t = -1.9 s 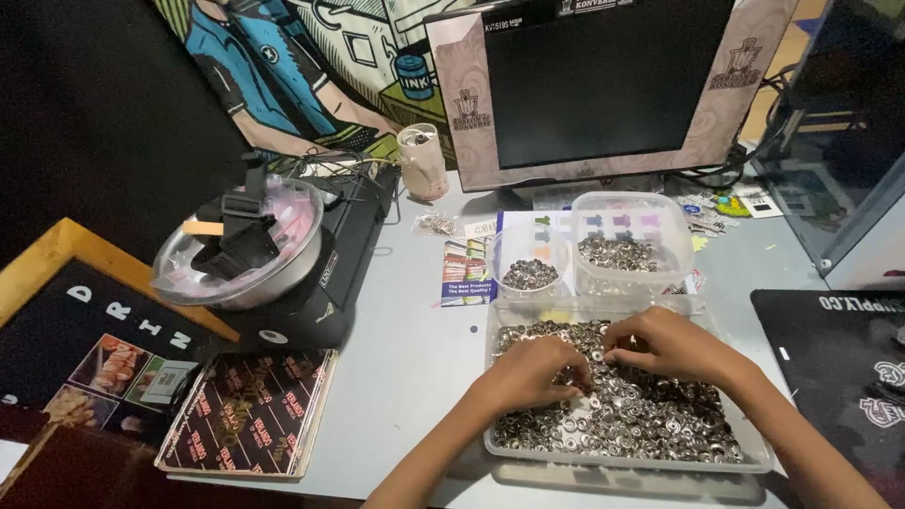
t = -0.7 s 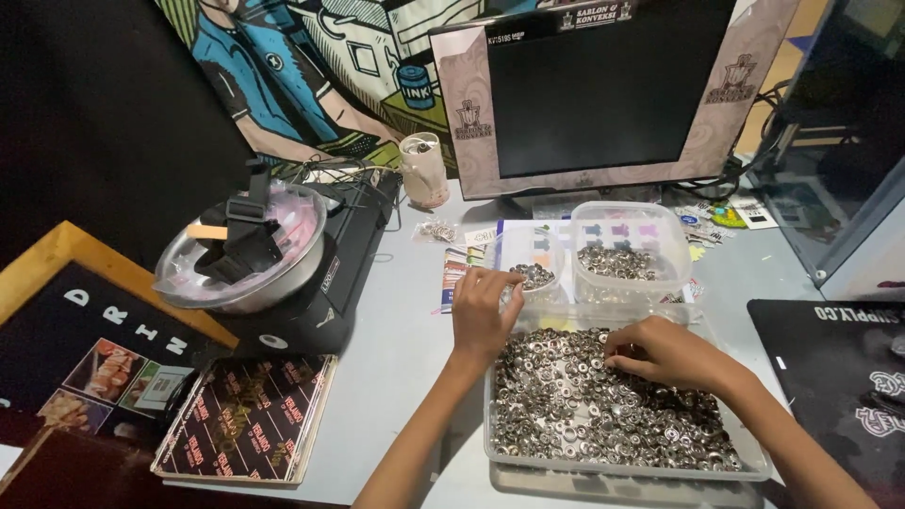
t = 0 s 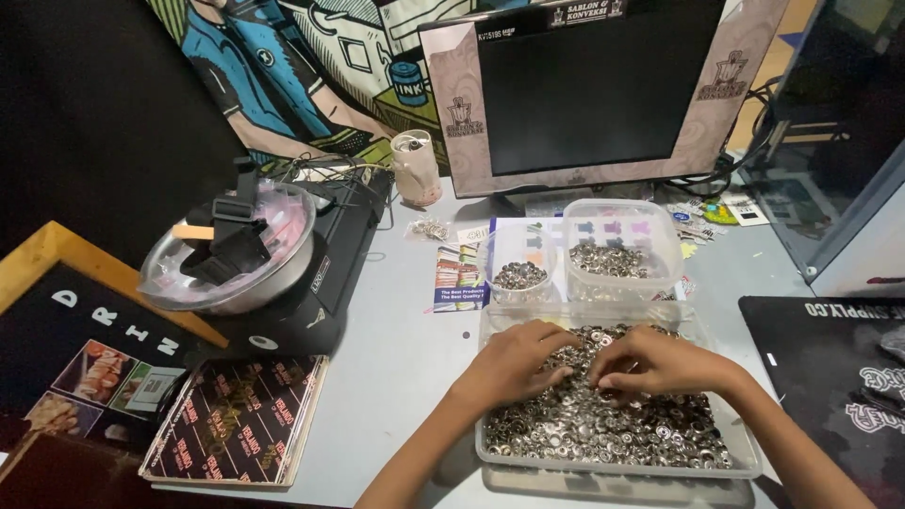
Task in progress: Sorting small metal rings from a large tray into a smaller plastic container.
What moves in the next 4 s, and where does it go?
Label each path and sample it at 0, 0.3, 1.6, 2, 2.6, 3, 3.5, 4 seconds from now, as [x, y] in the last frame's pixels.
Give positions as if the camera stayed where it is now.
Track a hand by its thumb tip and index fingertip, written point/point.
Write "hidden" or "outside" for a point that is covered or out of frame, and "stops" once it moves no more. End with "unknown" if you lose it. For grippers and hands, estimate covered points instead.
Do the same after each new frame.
small metal ring: hidden hidden hidden hidden hidden [563, 355] [515, 291] [513, 283]
left hand: [564, 369]/[575, 346] [569, 403]/[582, 384] [557, 389]/[563, 380] [538, 376]/[559, 356] [543, 383]/[548, 375] [547, 369]/[565, 355] [510, 294]/[518, 293] [504, 287]/[515, 284]
right hand: [594, 381]/[586, 383] [598, 343]/[587, 345] [599, 362]/[592, 355] stops

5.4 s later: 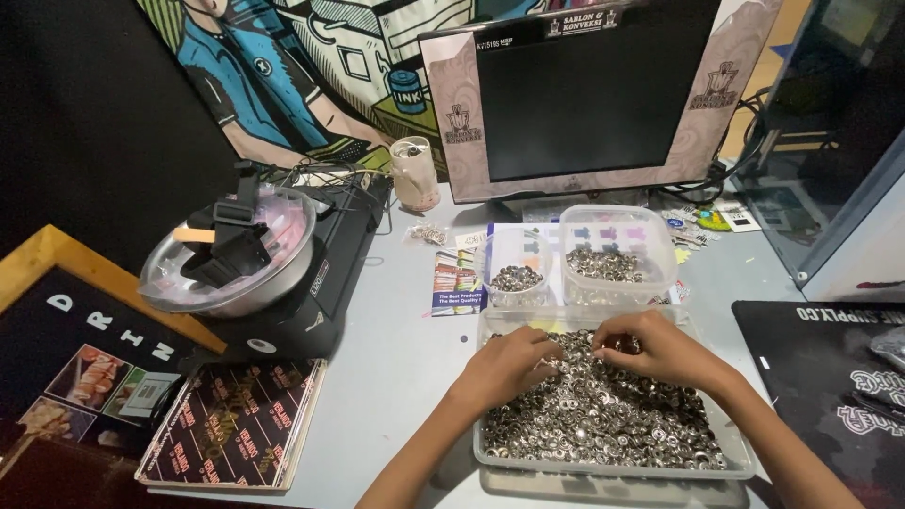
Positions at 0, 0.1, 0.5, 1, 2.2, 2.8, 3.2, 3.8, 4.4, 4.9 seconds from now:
left hand: [550, 375]/[556, 360] [562, 377]/[567, 360] [572, 382]/[572, 368] [577, 387]/[576, 382] [577, 380]/[580, 361] [535, 370]/[547, 367] [541, 369]/[559, 361] [547, 377]/[563, 369] [552, 380]/[564, 370] [575, 389]/[574, 377]
right hand: [594, 349]/[587, 348] [590, 366]/[584, 365] [589, 378]/[580, 380] [588, 384]/[582, 383] [609, 429]/[604, 412] [612, 353]/[598, 332] [599, 384]/[590, 374] [606, 396]/[601, 392] [608, 397]/[603, 394] [593, 381]/[579, 373]

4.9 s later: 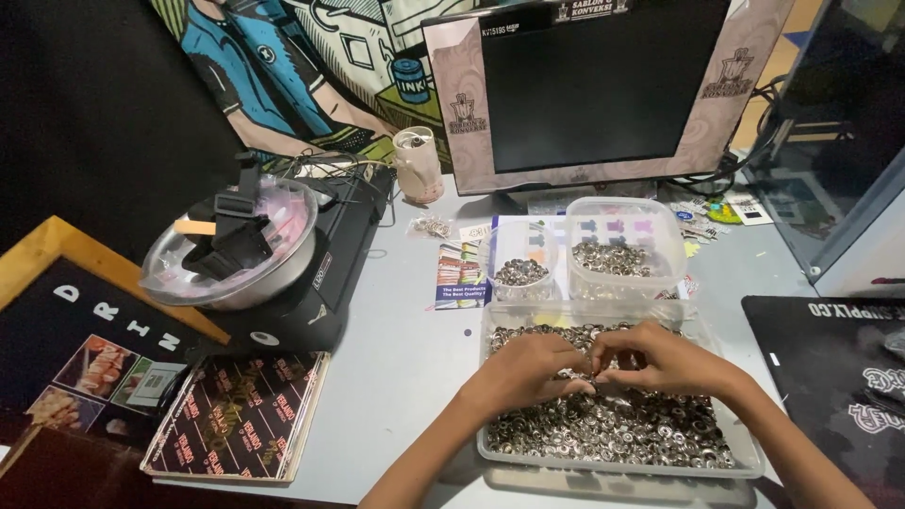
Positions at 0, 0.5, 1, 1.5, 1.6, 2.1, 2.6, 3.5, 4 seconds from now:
small metal ring: [593, 379] [594, 381] [500, 273] hidden hidden hidden hidden hidden hidden
left hand: [581, 385]/[580, 373] [585, 387]/[586, 376] [499, 278]/[495, 274] [549, 328]/[555, 324] [552, 344]/[556, 338] [550, 364]/[553, 355] [541, 379]/[553, 364] [538, 365]/[553, 358] [562, 371]/[565, 365]
right hand: [599, 377]/[585, 369] [600, 388]/[601, 384] [598, 384]/[590, 372] [598, 393]/[584, 377] [600, 399]/[580, 382] [609, 418]/[609, 421] [638, 345]/[611, 323] [624, 397]/[612, 393] [601, 370]/[588, 359]

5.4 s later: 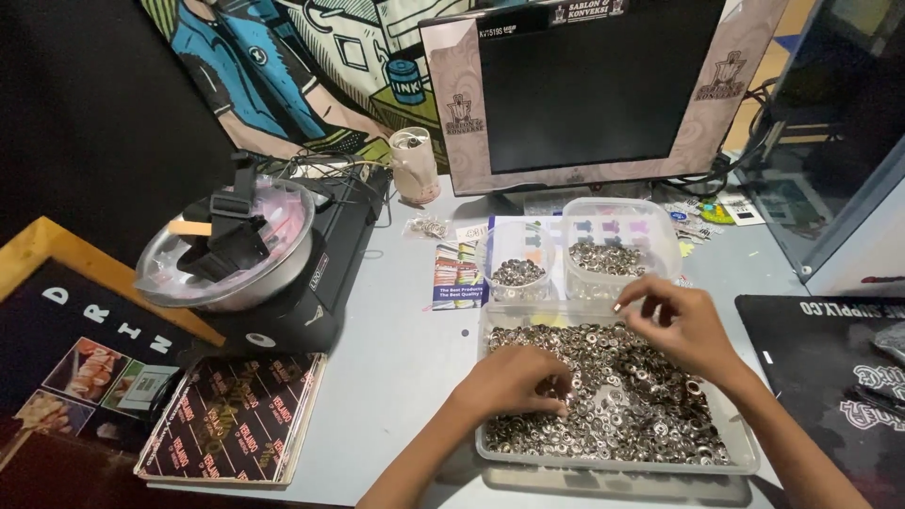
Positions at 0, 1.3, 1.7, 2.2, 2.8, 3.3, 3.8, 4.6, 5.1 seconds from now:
left hand: [560, 408]/[563, 394] [543, 382]/[555, 348] [557, 395]/[568, 372] [568, 403]/[576, 396] [567, 377]/[569, 374] [551, 381]/[567, 377] [550, 374]/[559, 371] [561, 438]/[582, 391] [572, 429]/[572, 416]
right hand: [624, 321]/[617, 308] [603, 416]/[594, 404] [599, 395]/[569, 349] [595, 382]/[575, 360] [598, 343]/[584, 330] [627, 307]/[626, 260] [659, 346]/[652, 338] [592, 373]/[581, 370] [607, 423]/[585, 421]

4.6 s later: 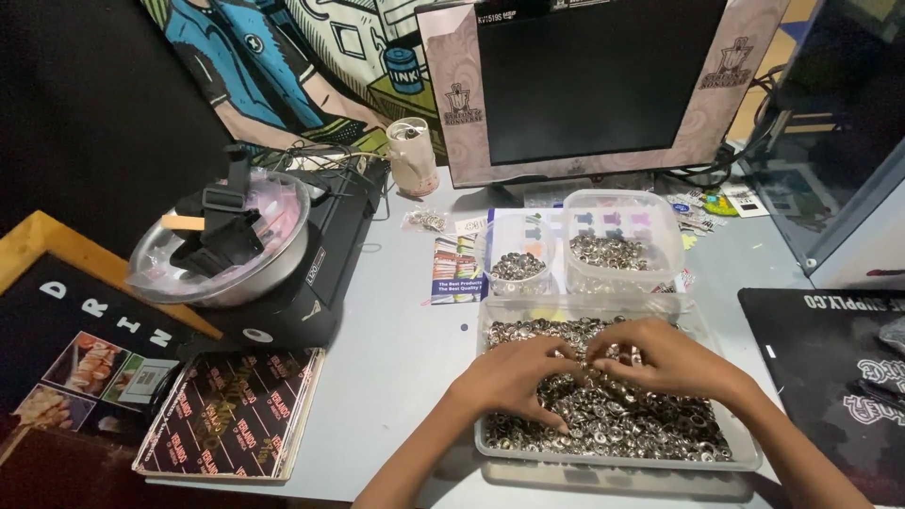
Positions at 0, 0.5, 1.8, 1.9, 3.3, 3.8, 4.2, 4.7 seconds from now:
left hand: [561, 434]/[582, 386] [572, 425]/[572, 411] [543, 360]/[548, 345] [542, 358]/[546, 335] [556, 374]/[566, 360] [555, 388]/[571, 376] [550, 386]/[568, 380] [548, 384]/[566, 370]
right hand: [592, 368]/[581, 365] [607, 420]/[586, 417] [599, 350]/[585, 337] [602, 342]/[591, 328] [607, 373]/[588, 360] [616, 328]/[601, 321] [635, 298]/[627, 258] [603, 340]/[592, 331]

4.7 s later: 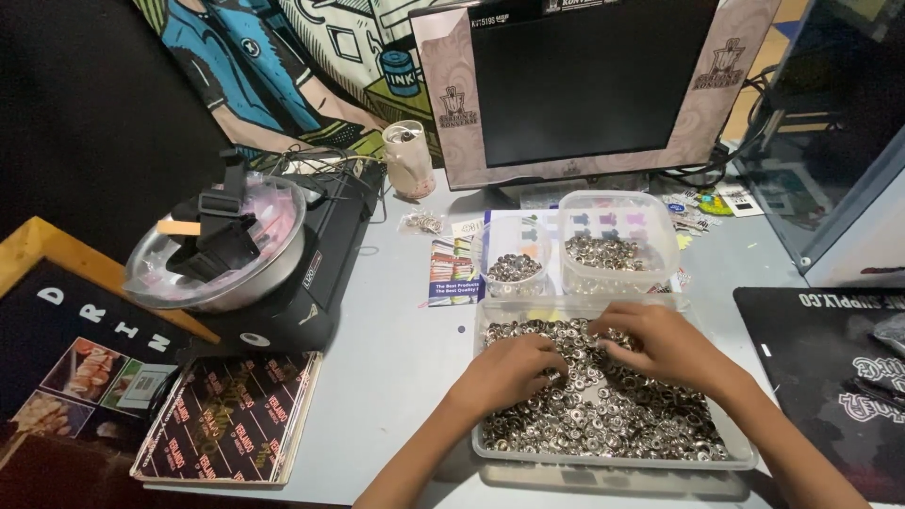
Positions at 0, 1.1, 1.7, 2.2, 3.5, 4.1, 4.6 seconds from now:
left hand: [545, 385]/[562, 372] [546, 379]/[561, 369] [547, 382]/[559, 370] [561, 377]/[566, 366] [525, 314]/[526, 309] [498, 275]/[501, 255] [517, 290]/[522, 270]
right hand: [599, 341]/[588, 332] [606, 376]/[592, 363] [612, 384]/[595, 374] [601, 379]/[589, 376] [590, 360]/[583, 358] [594, 382]/[581, 379] [613, 379]/[592, 370]

